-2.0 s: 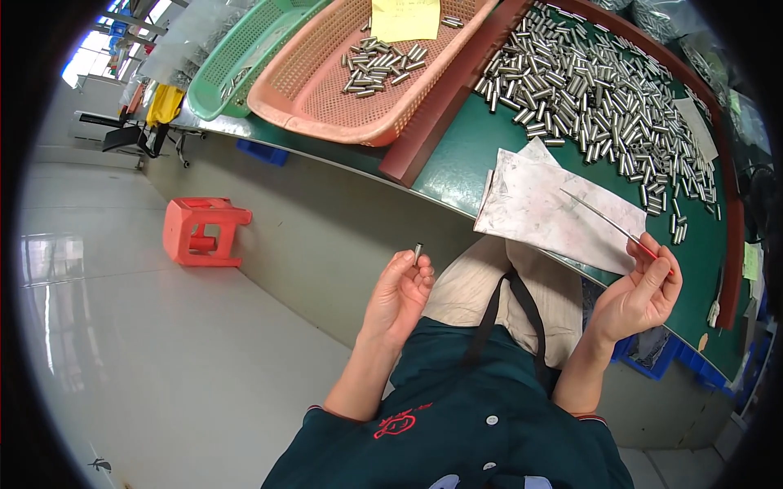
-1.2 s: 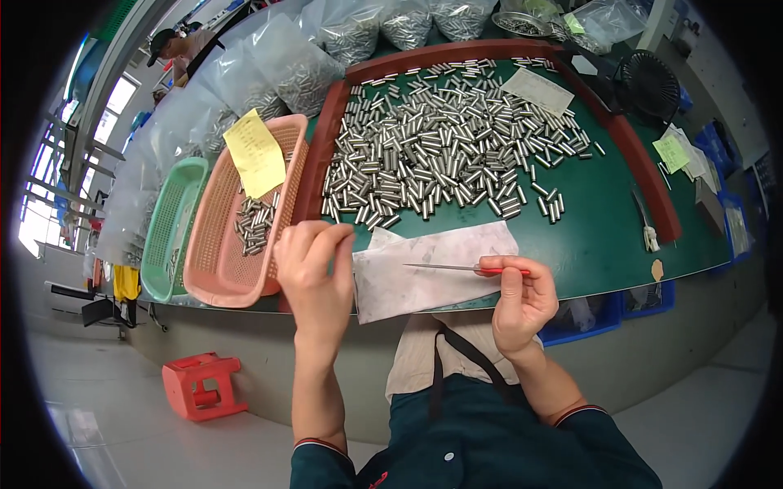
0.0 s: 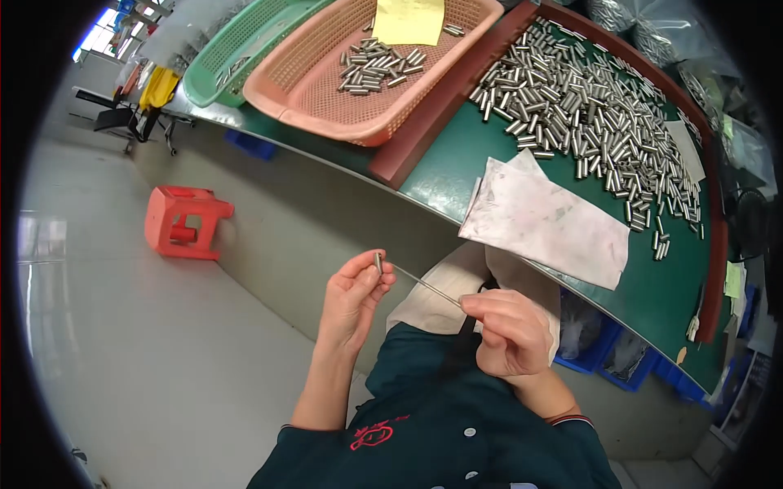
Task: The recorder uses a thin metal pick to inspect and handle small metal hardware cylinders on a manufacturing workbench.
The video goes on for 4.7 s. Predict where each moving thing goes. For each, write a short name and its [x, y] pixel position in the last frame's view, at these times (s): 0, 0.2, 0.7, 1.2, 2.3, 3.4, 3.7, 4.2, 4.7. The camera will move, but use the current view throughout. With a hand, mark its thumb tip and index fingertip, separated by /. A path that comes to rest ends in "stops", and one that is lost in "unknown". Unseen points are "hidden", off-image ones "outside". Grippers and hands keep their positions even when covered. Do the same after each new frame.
thin metal pick with red handle: [445, 296] [428, 286] [418, 289] [417, 288] [413, 300] [400, 312] [406, 304] [408, 302] [418, 306]
small metal cylinder: [379, 264] [384, 267] [381, 268] [376, 271] [379, 268] [362, 258] [366, 259] [373, 266] [379, 271]
left hand: [372, 270]/[376, 252] [373, 272]/[383, 259] [372, 271]/[382, 259] [368, 277]/[378, 268] [379, 278]/[372, 269] [366, 265]/[356, 263] [365, 267]/[357, 263] [375, 275]/[365, 270] [380, 282]/[371, 276]
right hand: [472, 326]/[485, 316] [461, 313]/[465, 298] [452, 317]/[456, 302] [452, 312]/[457, 298] [427, 334]/[438, 321] [421, 353]/[424, 346] [424, 344]/[429, 341] [429, 329]/[433, 327] [434, 340]/[448, 325]

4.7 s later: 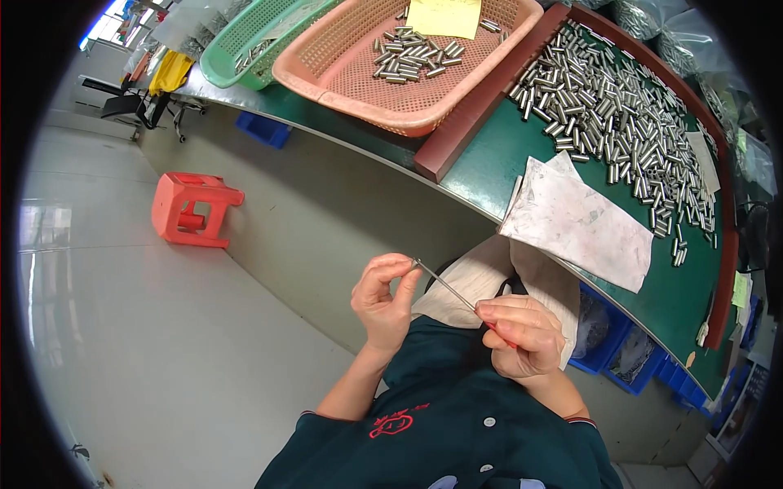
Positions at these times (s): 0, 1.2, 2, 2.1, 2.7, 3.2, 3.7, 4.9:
thin metal pick with red handle: [465, 302] [462, 308] [474, 289] [481, 284] [485, 291] [492, 287] [486, 295] [468, 311]
small metal cylinder: [414, 263] [416, 266] [417, 264] [418, 268] [417, 280] [422, 292] [418, 285] [411, 280]
left hand: [414, 274]/[405, 268] [415, 276]/[409, 270] [413, 272]/[408, 266] [413, 275]/[409, 269] [411, 289]/[408, 281] [413, 298]/[411, 289] [411, 293]/[410, 284] [400, 285]/[405, 280]
right hand: [479, 337]/[495, 322] [474, 340]/[485, 332] [508, 304]/[513, 301] [523, 294]/[526, 292] [536, 301]/[536, 296] [547, 293]/[551, 285] [533, 303]/[535, 297] [491, 331]/[500, 321]

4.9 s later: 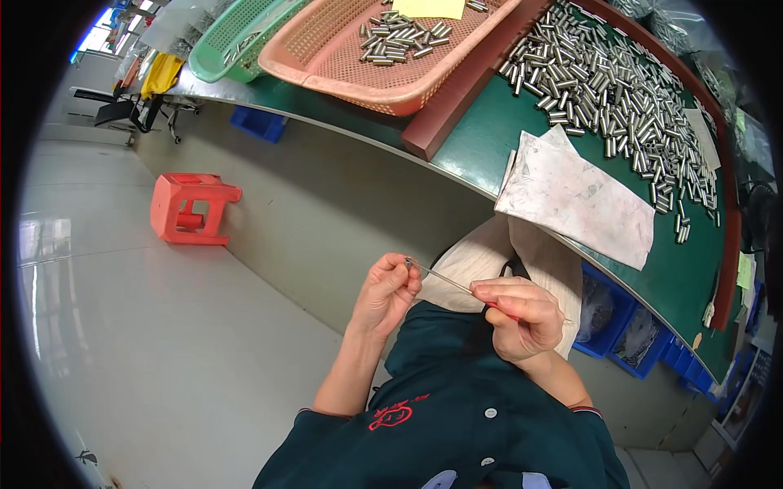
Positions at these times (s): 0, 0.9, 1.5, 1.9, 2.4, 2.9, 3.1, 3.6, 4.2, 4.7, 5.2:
thin metal pick with red handle: [465, 290] [468, 299] [472, 277] [479, 266] [481, 266] [477, 278] [475, 278] [486, 275] [635, 217] stops
small metal cylinder: [407, 262] [400, 252] [413, 263] [412, 268] [415, 271] [412, 269] [412, 270] [412, 268] [558, 206] [530, 204] [496, 203]
left hand: [396, 268]/[401, 262] [385, 254]/[394, 249] [396, 260]/[406, 261] [398, 265]/[407, 265] [400, 268]/[408, 268] [398, 265]/[408, 269] [398, 265]/[408, 269] [399, 263]/[410, 268] [542, 208]/[553, 195] [537, 206]/[536, 195] [487, 194]/[487, 191]
right hand: [489, 311]/[498, 300] [496, 331]/[513, 325] [510, 296]/[514, 282] [528, 283]/[535, 275] [525, 265]/[532, 260] [524, 293]/[531, 282] [520, 293]/[525, 282] [534, 313]/[546, 298] [677, 256]/[676, 248] unknown

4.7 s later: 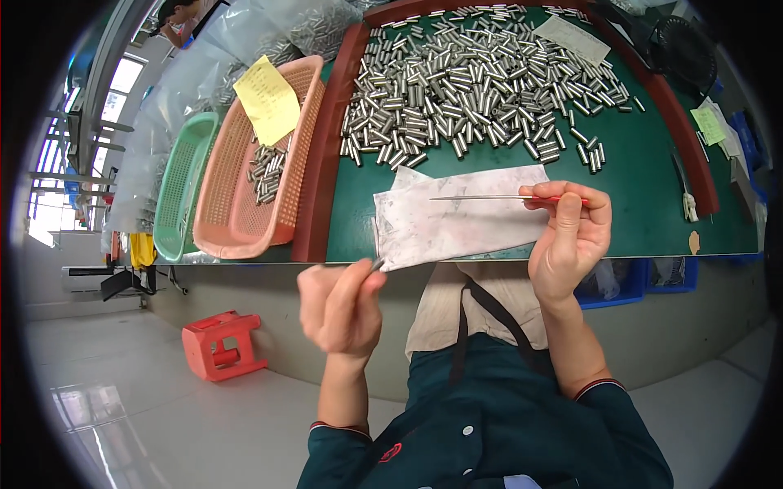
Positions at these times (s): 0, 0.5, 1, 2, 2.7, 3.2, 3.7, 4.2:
thin metal pick with red handle: [501, 198] [499, 201] [504, 197] [513, 194] [511, 195] [508, 197] [506, 205] [496, 216]
small metal cylinder: [377, 265] [353, 280] [348, 320] [352, 322] [371, 324] [371, 319] hidden hidden
left hand: [388, 261]/[375, 257] [341, 278]/[342, 275] [331, 314]/[347, 320] [336, 314]/[351, 325] [353, 319]/[367, 320] [372, 325]/[373, 301] [353, 323]/[343, 297] [240, 192]/[224, 184]

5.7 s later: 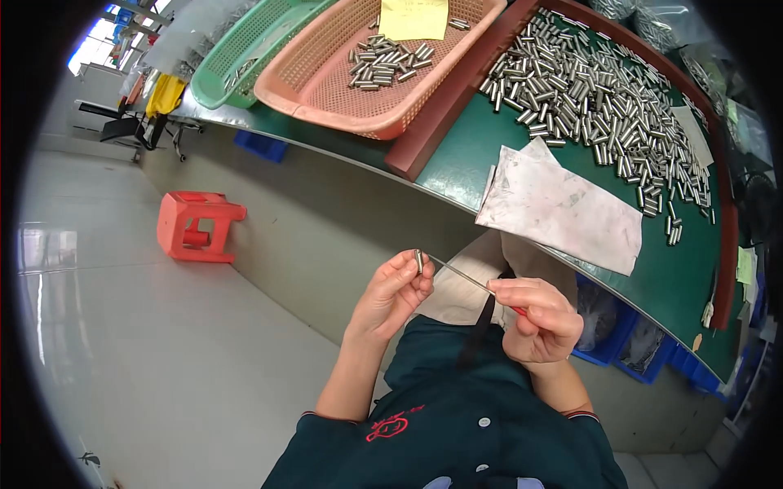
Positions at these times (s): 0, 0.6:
thin metal pick with red handle: [477, 284] [455, 286]
right hand: [514, 331]/[532, 310] [481, 321]/[495, 303]

